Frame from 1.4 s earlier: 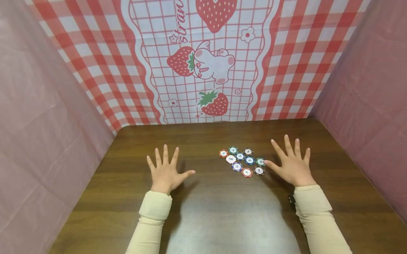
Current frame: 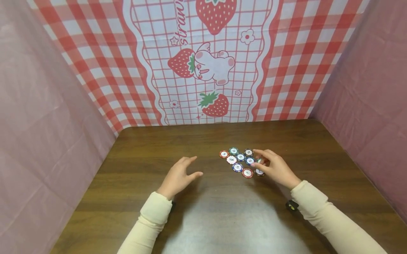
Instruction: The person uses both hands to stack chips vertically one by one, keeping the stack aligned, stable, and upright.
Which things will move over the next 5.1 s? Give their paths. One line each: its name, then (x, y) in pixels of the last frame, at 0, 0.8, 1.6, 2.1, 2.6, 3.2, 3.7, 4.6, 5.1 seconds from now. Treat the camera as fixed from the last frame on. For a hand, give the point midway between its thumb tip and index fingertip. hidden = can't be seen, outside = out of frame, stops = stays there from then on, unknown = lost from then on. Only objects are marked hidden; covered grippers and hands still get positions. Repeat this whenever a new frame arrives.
red poker chip: (247, 173) (247, 173) (247, 172) (247, 173) (247, 174) (239, 179) (230, 188) (223, 191) (223, 191)
left hand: (204, 164) (213, 181) (220, 190) (222, 192) (224, 192) stops
right hand: (256, 157) (251, 169) (250, 175) (251, 176) (252, 176) (244, 180) (234, 189) (229, 191) (228, 192)

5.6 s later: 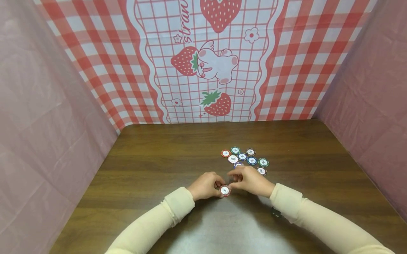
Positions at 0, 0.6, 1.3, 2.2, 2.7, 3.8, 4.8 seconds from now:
black poker chip: (262, 171) (262, 171) (262, 171) (261, 171) (261, 171) (258, 165) (234, 168)
right hand: (232, 181) (250, 167) (263, 165) (263, 170) (263, 171) (261, 166) (238, 168)

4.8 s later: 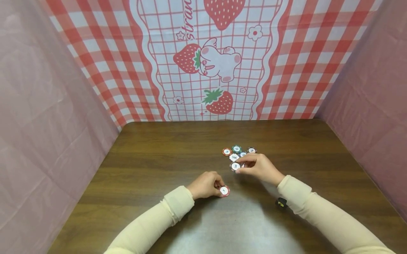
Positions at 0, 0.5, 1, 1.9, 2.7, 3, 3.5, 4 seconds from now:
black poker chip: (235, 167) (227, 177) (227, 183) (226, 188) stops
right hand: (239, 167) (231, 178) (230, 183) (229, 188) (231, 190) (230, 190) (232, 182) (246, 162)

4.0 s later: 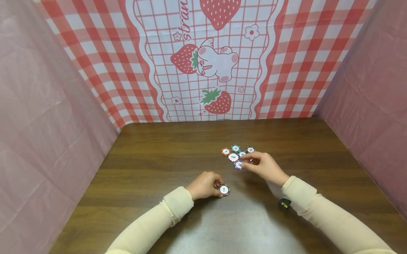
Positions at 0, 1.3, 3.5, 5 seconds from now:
green poker chip: (264, 160) (264, 160) (262, 159) (254, 152)
right hand: (244, 162) (268, 151) (266, 160) (258, 154)

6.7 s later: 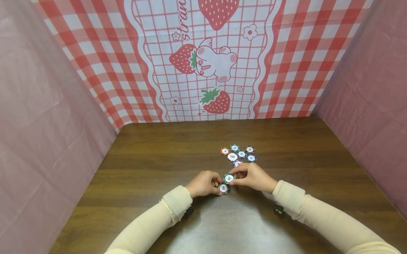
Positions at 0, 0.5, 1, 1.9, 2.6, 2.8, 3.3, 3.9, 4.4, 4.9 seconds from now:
green poker chip: (229, 179) (227, 180) (226, 182) (224, 185) stops
right hand: (233, 179) (231, 181) (229, 182) (227, 185) (228, 187) (227, 187) (234, 169) (252, 150) (257, 150) (257, 154)

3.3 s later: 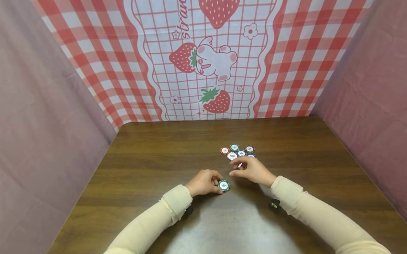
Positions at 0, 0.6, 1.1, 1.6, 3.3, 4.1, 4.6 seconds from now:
right hand: (234, 169) (252, 150) (256, 150) (256, 154) (254, 157) (254, 157) (253, 153)

